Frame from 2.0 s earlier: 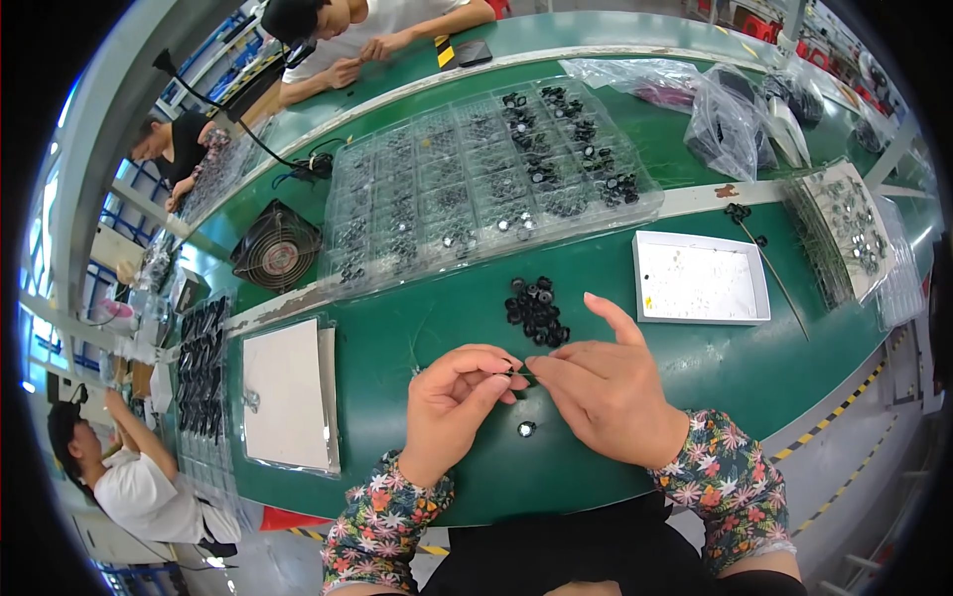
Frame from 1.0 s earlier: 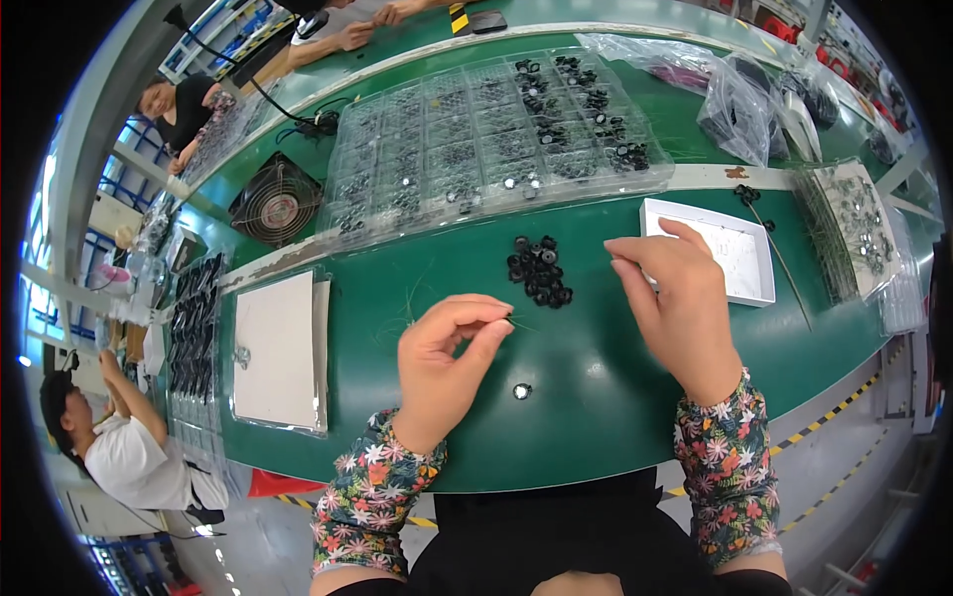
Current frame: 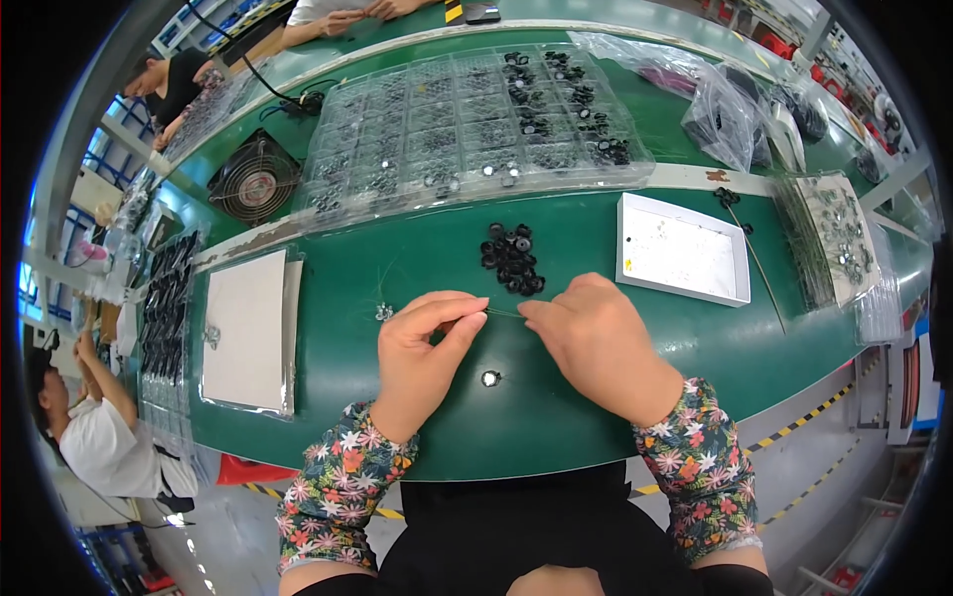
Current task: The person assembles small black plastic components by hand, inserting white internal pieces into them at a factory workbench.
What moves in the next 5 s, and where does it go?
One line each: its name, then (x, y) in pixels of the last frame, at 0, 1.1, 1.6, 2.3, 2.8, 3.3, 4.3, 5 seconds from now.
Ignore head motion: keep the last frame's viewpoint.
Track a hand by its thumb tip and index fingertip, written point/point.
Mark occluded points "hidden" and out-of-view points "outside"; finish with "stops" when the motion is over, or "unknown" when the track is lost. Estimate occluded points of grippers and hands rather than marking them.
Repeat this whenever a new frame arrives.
black plastic ring housing with thin wire: (484, 310) (499, 325) (496, 318) (487, 324) (497, 342) (497, 364) hidden (498, 364)
white ring and silver disc insert with wire: hidden hidden hidden hidden hidden hidden (403, 313) (445, 276)
left hand: (485, 318)/(489, 301) (495, 337)/(494, 323) (499, 332)/(492, 313) (486, 334)/(492, 311) (504, 354)/(505, 336) (497, 373)/(500, 351) (406, 324)/(404, 304) (405, 318)/(400, 292)
right hand: (552, 328)/(554, 329) (523, 335)/(523, 326) (523, 335)/(521, 320) (528, 346)/(512, 321) (580, 348)/(582, 344) (543, 364)/(537, 347) (422, 318)/(425, 307) (460, 281)/(464, 277)

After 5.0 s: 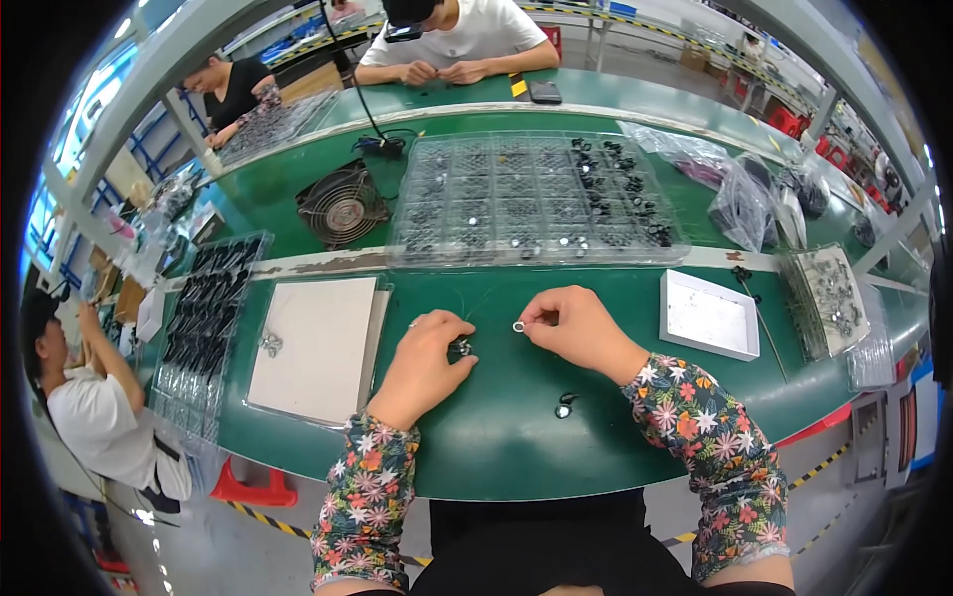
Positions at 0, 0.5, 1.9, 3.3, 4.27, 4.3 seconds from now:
white ring and silver disc insert with wire: (518, 326) (572, 341) (565, 355) stops
left hand: (473, 360)/(472, 336) (579, 356)/(581, 332) (564, 367)/(574, 342) (555, 363)/(560, 339) stops
right hand: (532, 331)/(534, 329) (585, 339)/(579, 338) (591, 338)/(583, 344) (591, 359)/(588, 348) (586, 366)/(588, 358) (586, 365)/(589, 361)

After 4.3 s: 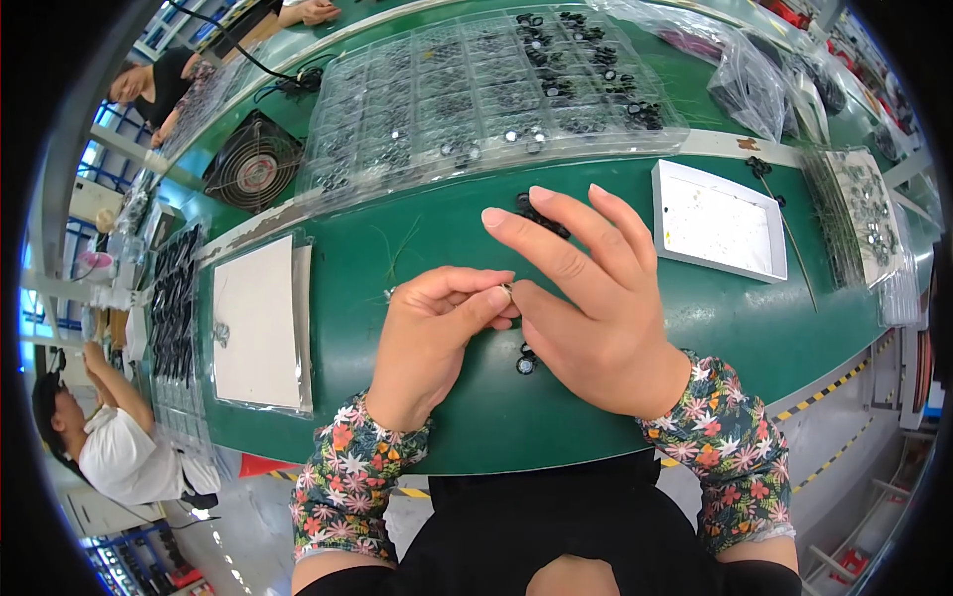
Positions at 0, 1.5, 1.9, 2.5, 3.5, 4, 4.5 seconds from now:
white ring and silver disc insert with wire: (506, 291) (654, 180) (540, 215) (691, 176) (520, 312) (516, 314) (506, 310)
left hand: (501, 296)/(511, 277) (508, 290)/(521, 258) (536, 306)/(555, 253) (520, 300)/(549, 273) (514, 313)/(511, 282) (509, 316)/(522, 292) (499, 323)/(512, 293)
right hand: (544, 304)/(544, 301) (674, 180)/(669, 185) (567, 205)/(553, 213) (707, 181)/(701, 183) (559, 314)/(541, 288) (557, 318)/(547, 304) (563, 324)/(556, 314)

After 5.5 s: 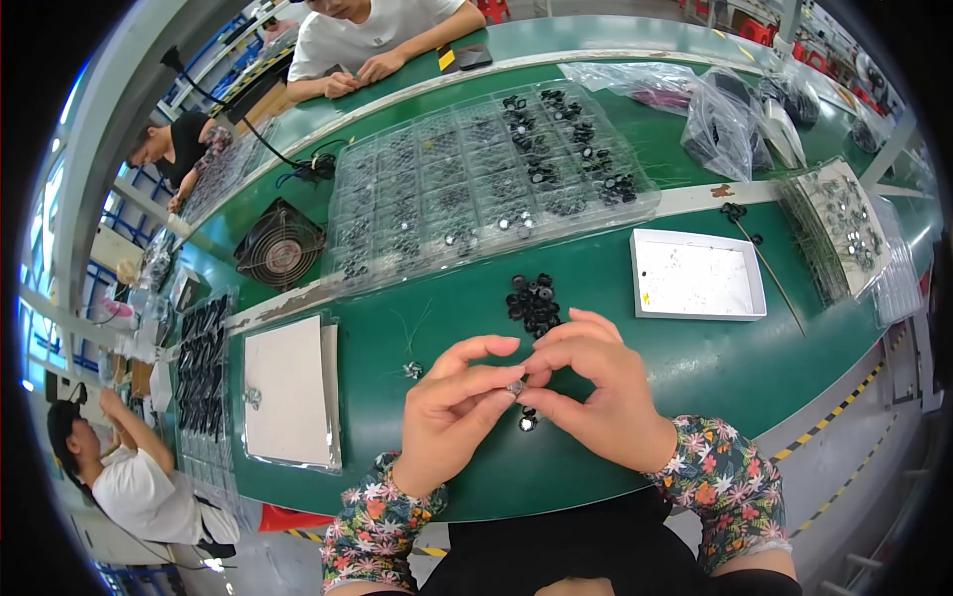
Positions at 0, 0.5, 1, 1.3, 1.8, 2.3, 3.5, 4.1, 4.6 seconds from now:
white ring and silver disc insert with wire: (517, 387) (523, 378) (582, 303) (556, 326) (530, 363) (531, 370) (531, 378) (530, 379) (535, 388)
black plastic ring housing: hidden hidden (514, 313) (511, 324) (514, 362) (525, 369) (529, 377) (530, 378) (535, 388)
left hand: (512, 398)/(529, 369) (513, 386)/(528, 349) (518, 322)/(518, 304) (519, 332)/(511, 319) (502, 367)/(523, 339) (511, 373)/(522, 353) (527, 391)/(535, 361) (522, 391)/(534, 362) (525, 399)/(540, 372)
right hand: (534, 397)/(541, 372) (539, 385)/(544, 373) (589, 317)/(597, 295) (571, 338)/(576, 319) (548, 372)/(546, 354) (552, 378)/(551, 364) (550, 386)/(554, 373) (542, 388)/(556, 367) (545, 392)/(558, 374)

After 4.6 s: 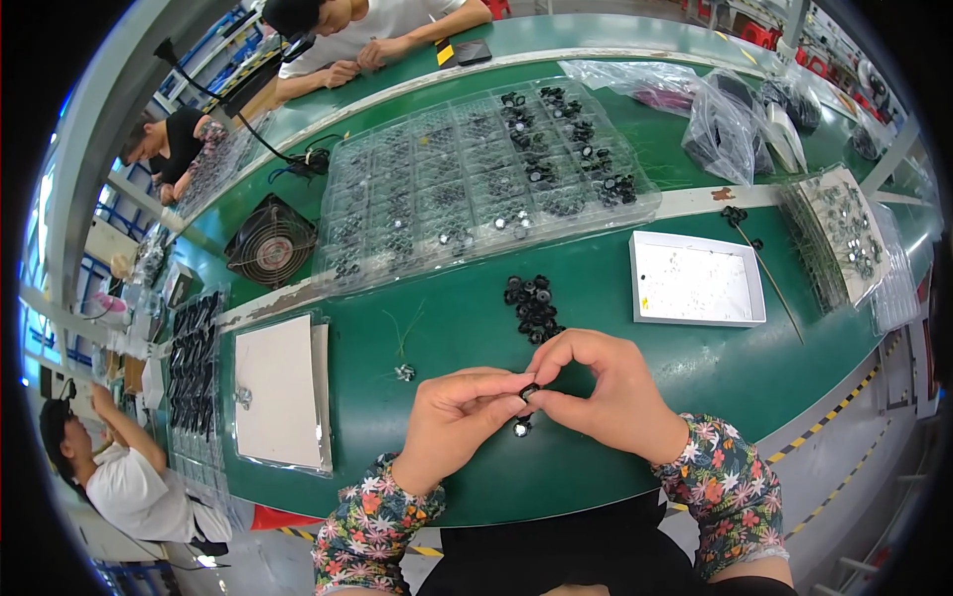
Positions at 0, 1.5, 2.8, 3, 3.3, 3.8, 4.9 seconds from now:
white ring and silver disc insert with wire: (530, 393) hidden (510, 362) (504, 359) (507, 360) (482, 355) (529, 391)
black plastic ring housing: (530, 393) (529, 374) (511, 362) (506, 360) (507, 360) (482, 355) (529, 391)
left hand: (520, 404)/(536, 377) (518, 380)/(530, 368) (515, 379)/(521, 343) (514, 374)/(516, 339) (505, 374)/(517, 346) (480, 365)/(490, 344) (532, 396)/(537, 380)
right hand: (540, 397)/(554, 380) (538, 380)/(553, 377) (542, 369)/(547, 362) (545, 371)/(548, 366) (552, 369)/(549, 364) (559, 362)/(553, 354) (594, 366)/(580, 361)

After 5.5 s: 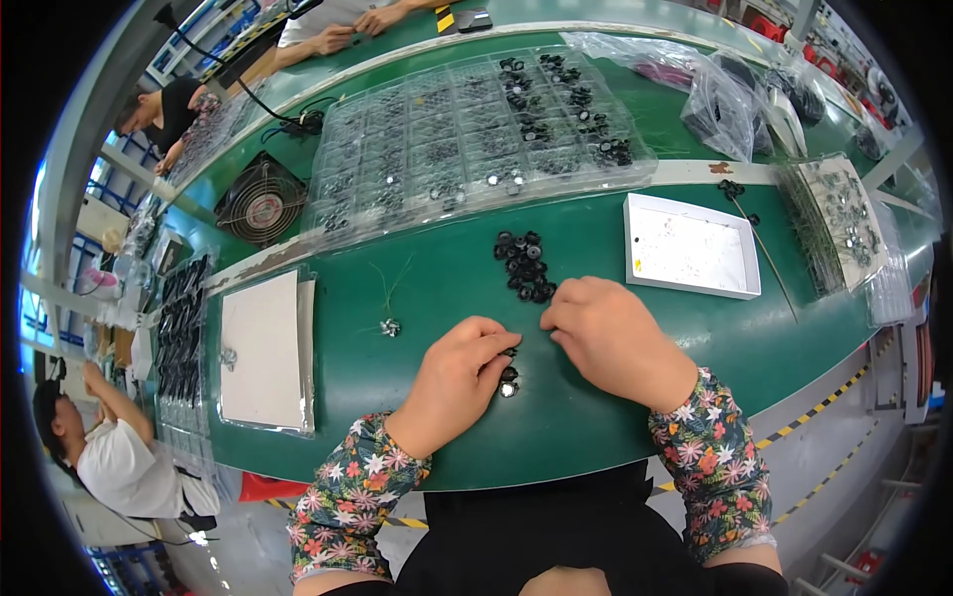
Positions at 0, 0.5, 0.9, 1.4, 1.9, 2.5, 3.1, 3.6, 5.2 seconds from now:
bunch of small silver inserts with thin wires: (390, 328) (390, 328) (390, 328) (397, 333) (402, 335) (406, 343) hidden hidden hidden
small white and silver insert with wire: hidden hidden hidden hidden hidden (422, 338) (446, 329) (474, 332) (484, 329)
left hand: (513, 359)/(526, 336) (514, 363)/(523, 350) (399, 318)/(396, 308) (403, 340)/(401, 330) (411, 345)/(409, 332) (420, 337)/(414, 334) (399, 330)/(389, 315) (478, 341)/(473, 306) (482, 338)/(482, 320)
right hand: (568, 338)/(559, 329) (559, 356)/(556, 350) (558, 338)/(557, 334) (507, 334)/(502, 327) (428, 345)/(429, 329) (434, 344)/(432, 334) (472, 334)/(460, 322) (501, 340)/(484, 321) (516, 340)/(508, 323)

